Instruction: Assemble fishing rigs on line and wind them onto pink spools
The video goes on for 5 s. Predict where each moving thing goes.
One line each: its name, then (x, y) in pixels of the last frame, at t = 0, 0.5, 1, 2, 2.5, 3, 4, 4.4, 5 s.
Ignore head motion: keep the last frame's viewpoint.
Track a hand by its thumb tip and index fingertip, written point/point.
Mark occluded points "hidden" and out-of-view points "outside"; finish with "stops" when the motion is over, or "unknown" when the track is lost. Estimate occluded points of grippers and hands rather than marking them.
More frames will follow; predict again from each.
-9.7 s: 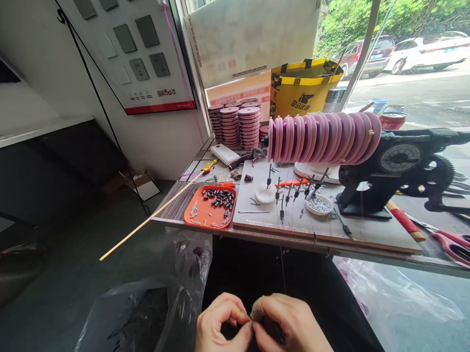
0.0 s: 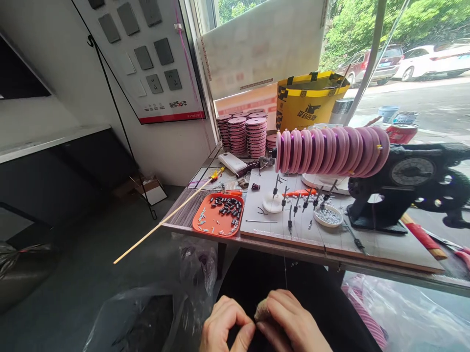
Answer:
thin fishing line with small black rig beads: (256, 321) (264, 309) (273, 297) (271, 298) (267, 300) (275, 267) (260, 232) (265, 234) (287, 232)
small grey metal rig sleeve: hidden hidden (236, 239) (260, 296) hidden hidden hidden hidden hidden

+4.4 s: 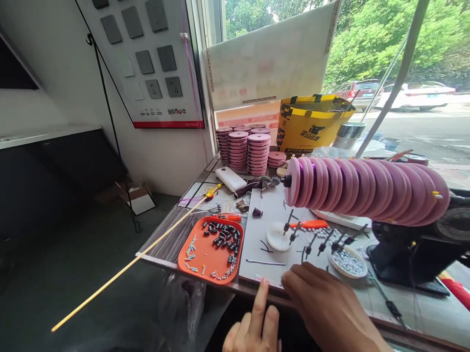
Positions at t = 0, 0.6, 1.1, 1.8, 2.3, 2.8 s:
thin fishing line with small black rig beads: (275, 285) (304, 286) (311, 287) (359, 298) (292, 330) (283, 325)
left hand: (260, 323)/(271, 312) (262, 309)/(275, 279) (263, 305)/(282, 275) (266, 305)/(274, 274) unknown
right hand: (300, 279)/(294, 299) (349, 286)/(349, 310) (360, 289)/(363, 310) (372, 296)/(375, 319) (303, 330)/outside (298, 326)/(298, 338)

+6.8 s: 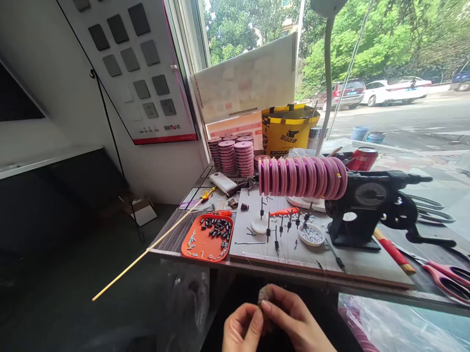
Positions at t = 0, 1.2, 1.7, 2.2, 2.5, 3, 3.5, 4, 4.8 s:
thin fishing line with small black rig beads: (260, 306) (268, 316) (332, 304) (305, 281) (314, 283) (305, 276) (317, 283) (285, 259) (326, 286)
right hand: (261, 302)/(264, 314) (353, 309)/(346, 301) unknown

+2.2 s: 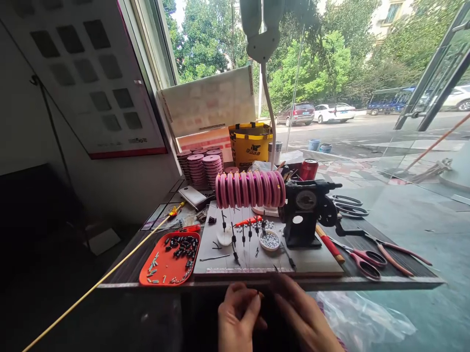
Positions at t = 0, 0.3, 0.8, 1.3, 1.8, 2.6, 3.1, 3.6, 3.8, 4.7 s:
thin fishing line with small black rig beads: (261, 294) (269, 295) (260, 289) (270, 295) (243, 275) (276, 296) (271, 291) (250, 269) (252, 272) (280, 296)
left hand: (264, 294)/(261, 298) (270, 296)/(272, 303) (263, 293)/(264, 300) (267, 297)/(270, 307) (256, 285)/(261, 295) (274, 300)/(270, 295) (273, 294)/(275, 304) (252, 288)/(267, 285) (257, 293)/(270, 291) (276, 299)/(273, 292)
right hand: (275, 298)/(266, 281) (278, 288)/(265, 275) (271, 294)/(270, 276) (291, 311)/(278, 306) (252, 274)/(257, 286) (294, 318)/(281, 316) (274, 301)/(277, 319) (250, 270)/(251, 272) (252, 256)/(249, 259) (289, 314)/(281, 316)

